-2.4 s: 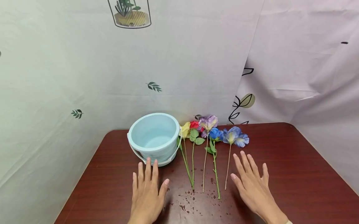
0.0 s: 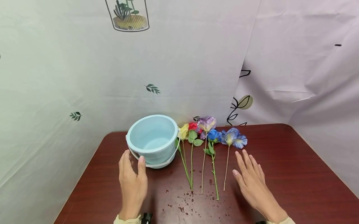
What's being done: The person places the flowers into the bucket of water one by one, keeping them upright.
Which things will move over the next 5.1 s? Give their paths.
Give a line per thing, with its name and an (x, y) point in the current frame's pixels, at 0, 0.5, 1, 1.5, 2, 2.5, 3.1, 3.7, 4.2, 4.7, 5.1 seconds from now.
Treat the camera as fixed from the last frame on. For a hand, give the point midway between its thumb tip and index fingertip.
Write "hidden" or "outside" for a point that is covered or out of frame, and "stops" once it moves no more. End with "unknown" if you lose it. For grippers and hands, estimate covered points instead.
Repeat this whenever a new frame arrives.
right hand: (234, 162) (234, 161) (237, 158) (240, 156) (242, 154) (241, 151) (237, 151) (234, 153) (232, 155) (229, 155) (227, 155)

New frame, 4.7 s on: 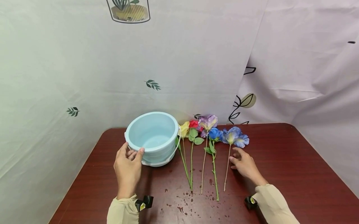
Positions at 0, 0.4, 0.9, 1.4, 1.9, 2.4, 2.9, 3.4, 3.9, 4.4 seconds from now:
blue iris with a thin pale stem: (231, 142) (231, 142) (231, 143) (231, 143) (232, 144) (235, 143) (238, 138) (240, 133) (239, 128) (233, 123)
right hand: (230, 155) (228, 155) (227, 157) (227, 158) (229, 159) (229, 159) (231, 154) (233, 148) (231, 144) (226, 139)

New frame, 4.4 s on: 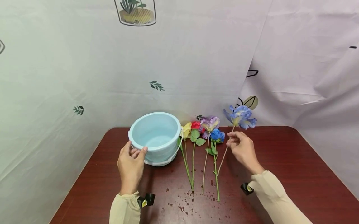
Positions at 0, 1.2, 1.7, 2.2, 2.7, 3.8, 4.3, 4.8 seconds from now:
blue iris with a thin pale stem: (235, 124) (229, 113) (226, 111) (224, 106) (221, 99) (212, 84) (206, 77) (200, 72)
right hand: (228, 140) (221, 131) (218, 130) (215, 125) (211, 119) (201, 105) (195, 99) (189, 95)

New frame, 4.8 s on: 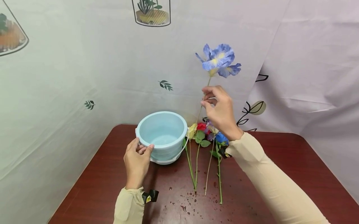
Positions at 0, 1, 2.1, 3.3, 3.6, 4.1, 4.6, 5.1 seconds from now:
blue iris with a thin pale stem: (211, 73) (198, 72) (190, 78) (179, 93) (175, 98) (173, 107) (170, 114) (166, 115)
right hand: (200, 96) (187, 94) (178, 97) (173, 110) (170, 114) (168, 121) (164, 128) (160, 131)

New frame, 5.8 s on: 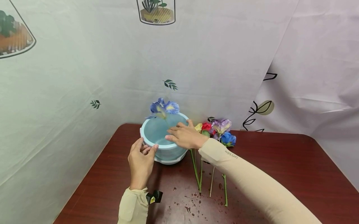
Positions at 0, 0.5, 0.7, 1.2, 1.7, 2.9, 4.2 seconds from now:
blue iris with a thin pale stem: (163, 116) (149, 122) stops
right hand: (163, 135) (163, 136) (163, 136) (165, 128) (171, 121) (198, 114) (215, 122)

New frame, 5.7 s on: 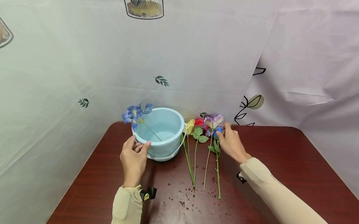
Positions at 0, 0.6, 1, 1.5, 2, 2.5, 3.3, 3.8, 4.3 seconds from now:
right hand: (217, 131) (218, 141) (217, 145) (217, 147) (217, 155) (216, 159) (215, 165) (215, 165) (218, 165)

